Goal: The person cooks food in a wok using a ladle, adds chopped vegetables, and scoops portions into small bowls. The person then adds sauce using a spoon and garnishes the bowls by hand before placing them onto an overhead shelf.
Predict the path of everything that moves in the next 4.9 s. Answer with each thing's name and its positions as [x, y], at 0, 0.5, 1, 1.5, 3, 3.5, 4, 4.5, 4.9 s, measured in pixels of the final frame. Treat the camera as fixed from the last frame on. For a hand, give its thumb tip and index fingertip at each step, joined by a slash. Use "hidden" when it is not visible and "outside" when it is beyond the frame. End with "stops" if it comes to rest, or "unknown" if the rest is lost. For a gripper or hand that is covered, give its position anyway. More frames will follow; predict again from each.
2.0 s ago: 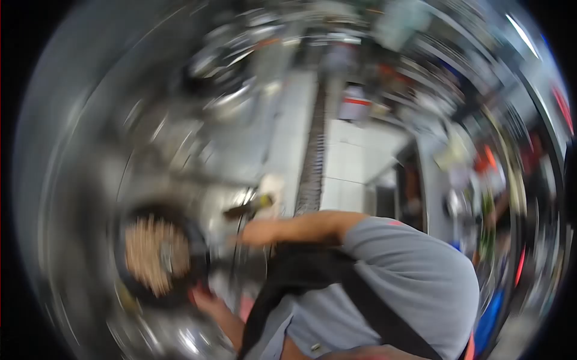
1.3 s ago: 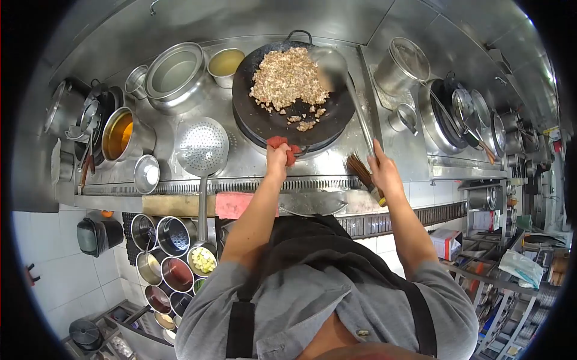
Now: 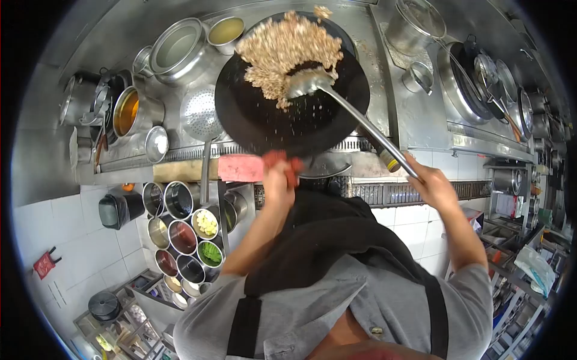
black wok: [292, 90] [290, 71] [289, 54] [288, 53] [287, 71] [288, 53] stops
long steel ladle: [354, 114] [366, 89] [326, 55] [309, 89] [362, 85] [305, 63] [337, 67] [304, 83] [351, 56]
small red cloth: [283, 166] [279, 131] [280, 107] [279, 108] [275, 130] [278, 107] stops
left hand: [287, 158]/[282, 150] [285, 134]/[280, 124] [284, 105]/[281, 97] [283, 106]/[279, 99] [282, 133]/[278, 122] [283, 106]/[281, 100] stops
right hand: [409, 177]/[406, 150] [403, 166]/[406, 142] [358, 103]/[359, 84] [361, 130]/[352, 108] [390, 162]/[396, 136] [337, 116]/[338, 93] [361, 130]/[363, 107] [345, 130]/[337, 108] [367, 115]/[369, 94]

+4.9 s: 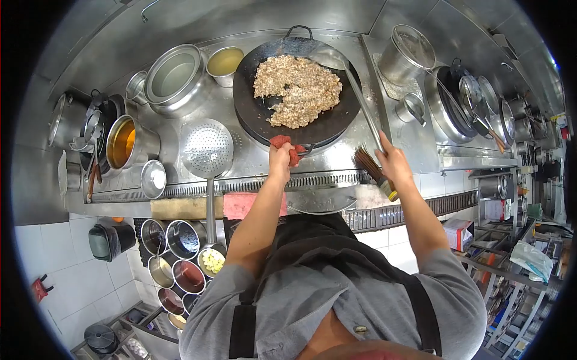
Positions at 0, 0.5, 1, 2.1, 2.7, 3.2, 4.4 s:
black wok: [297, 91] [298, 92] [302, 104] [298, 90] [297, 89] [298, 90] [302, 131]
long steel ladle: [360, 97] [338, 139] [363, 157] [369, 104] [333, 117] [311, 99] [367, 147]
small red cloth: [287, 147] [288, 148] [296, 163] [294, 147] [294, 146] [290, 146] [298, 202]
minced meat: [298, 88] [301, 96] [295, 119] [298, 88] [286, 93] [288, 92] [304, 81]
left hand: [291, 146]/[288, 138] [292, 146]/[289, 139] [299, 166]/[295, 159] [297, 146]/[295, 141] [297, 145]/[293, 138] [295, 146]/[291, 138] [300, 197]/[294, 188]
right hand: [375, 154]/[376, 134] [381, 179]/[373, 157] [405, 203]/[401, 181] [388, 156]/[389, 136] [362, 169]/[362, 153] [340, 147]/[339, 127] [408, 197]/[405, 175]

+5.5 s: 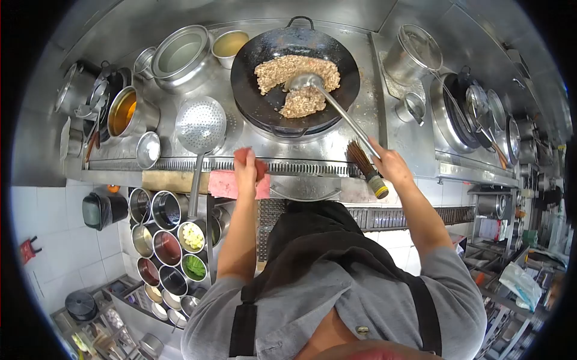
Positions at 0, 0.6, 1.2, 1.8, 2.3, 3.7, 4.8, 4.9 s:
long steel ladle: [343, 114] [315, 97] [375, 107] [338, 83] [334, 95] [354, 115] [356, 122] [371, 122]
small red cloth: [251, 163] [244, 183] [245, 184] [245, 184] [245, 184] [244, 182] [299, 134] [300, 133]
minced meat: [297, 82] [298, 80] [298, 84] [291, 75] [284, 86] [285, 82] [297, 84] [296, 86]
left hand: [250, 152]/[247, 152] [246, 187]/[227, 186] [348, 209]/[346, 200] [308, 135]/[305, 131] [306, 135]/[304, 132] [251, 183]/[236, 179] [306, 128]/[306, 128] [307, 128]/[305, 126]
right hand: [373, 160]/[370, 138] [354, 130]/[345, 109] [409, 155]/[405, 135] [354, 117]/[353, 98] [366, 141]/[361, 120] [387, 176]/[386, 152] [394, 170]/[390, 148] [402, 178]/[402, 155]

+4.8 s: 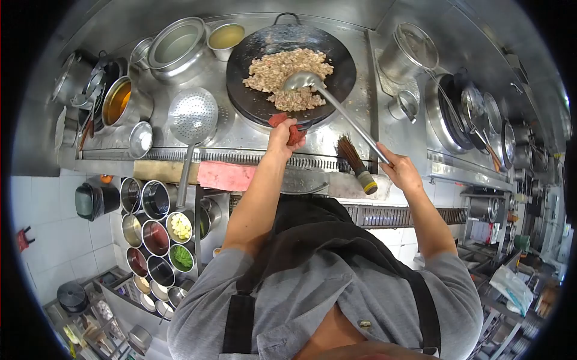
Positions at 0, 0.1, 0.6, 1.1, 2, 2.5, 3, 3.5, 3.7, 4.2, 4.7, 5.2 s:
black wok: [291, 75] [291, 74] [289, 83] [288, 80] [286, 71] [278, 78] stops
long steel ladle: [345, 115] [361, 116] [326, 114] [340, 120] [330, 106] [317, 93] [335, 122] hidden hidden hidden hidden hidden
small red cloth: [288, 126] [289, 125] [272, 145] [275, 138] [266, 121] [228, 164] [225, 173] [229, 175] stops
left hand: [296, 120]/[296, 121] [296, 121]/[294, 119] [278, 149]/[276, 140] [280, 143]/[277, 134] [271, 119]/[270, 112] [238, 158]/[220, 155] [235, 185]/[222, 183] [333, 326]/[327, 328] outside outside outside outside
right hand: [383, 165]/[379, 143] [391, 173]/[390, 150] [364, 164]/[362, 145] [374, 169]/[374, 149] [358, 153]/[357, 132] [349, 141]/[346, 120] [367, 141]/[363, 129] [284, 260]/[282, 256] [307, 269]/[305, 265] [315, 298]/[313, 293] [305, 306]/[303, 301] [306, 301]/[303, 296]

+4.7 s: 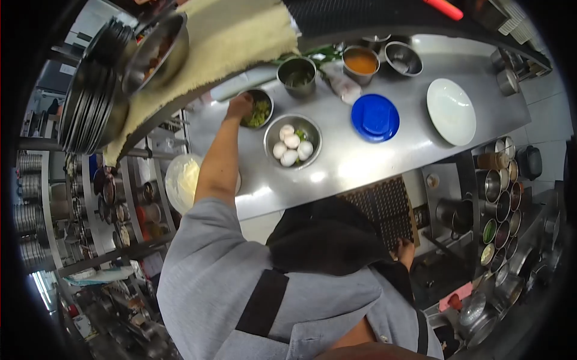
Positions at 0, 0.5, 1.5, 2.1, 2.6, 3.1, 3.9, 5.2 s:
handful of chopped green peppers: [259, 112] [260, 108] hidden [454, 345] [425, 354] stops
left hand: [252, 100]/[251, 98] [262, 111]/[254, 103] [306, 73]/[302, 73] outside outside outside [277, 108]/[273, 107] [481, 322]/[484, 319]
right hand: [400, 240]/[401, 241] [398, 243]/[399, 243] [405, 299]/[406, 297] outside outside outside [447, 316]/[451, 312] outside

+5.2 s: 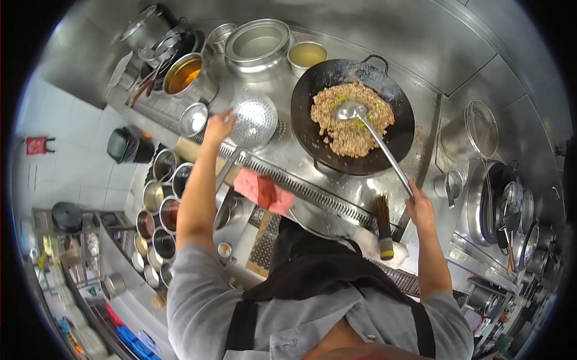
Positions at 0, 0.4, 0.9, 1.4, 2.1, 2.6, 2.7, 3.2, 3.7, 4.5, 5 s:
black wok: [352, 116] [352, 116] [352, 116] [352, 116] [355, 115] [336, 150] [336, 150] [338, 147] [343, 133] [354, 117] [342, 135]
long steel ladle: [380, 144] [397, 145] [368, 135] [385, 164] [401, 208] [378, 190] [381, 205] [387, 215] [395, 191] [398, 179] [379, 181]
small red cloth: [266, 192] [266, 192] [266, 192] [266, 187] [323, 165] [295, 218] [296, 215] [297, 205] [306, 183] [318, 161] [300, 198]
minced meat: [352, 119] [341, 102] [341, 110] [351, 121] [352, 129] [353, 103] [351, 115] [347, 121] [344, 115] [357, 115] [353, 102]
left hand: [236, 116]/[231, 110] [259, 52]/[256, 53] [246, 140]/[241, 135] [271, 189]/[263, 181] [326, 164]/[328, 161] [301, 213]/[303, 203] [301, 210]/[303, 199] [303, 206]/[305, 194] [309, 187]/[311, 177] [320, 167]/[323, 157] [303, 199]/[306, 186]
right hand: [407, 203]/[412, 181] [388, 218]/[399, 198] [386, 202]/[393, 176] [388, 228]/[398, 208] [406, 278]/[418, 260] [388, 252]/[397, 234] [393, 276]/[403, 257] [398, 280]/[407, 262] [389, 253]/[403, 234] [396, 245]/[408, 226] [384, 247]/[393, 227]

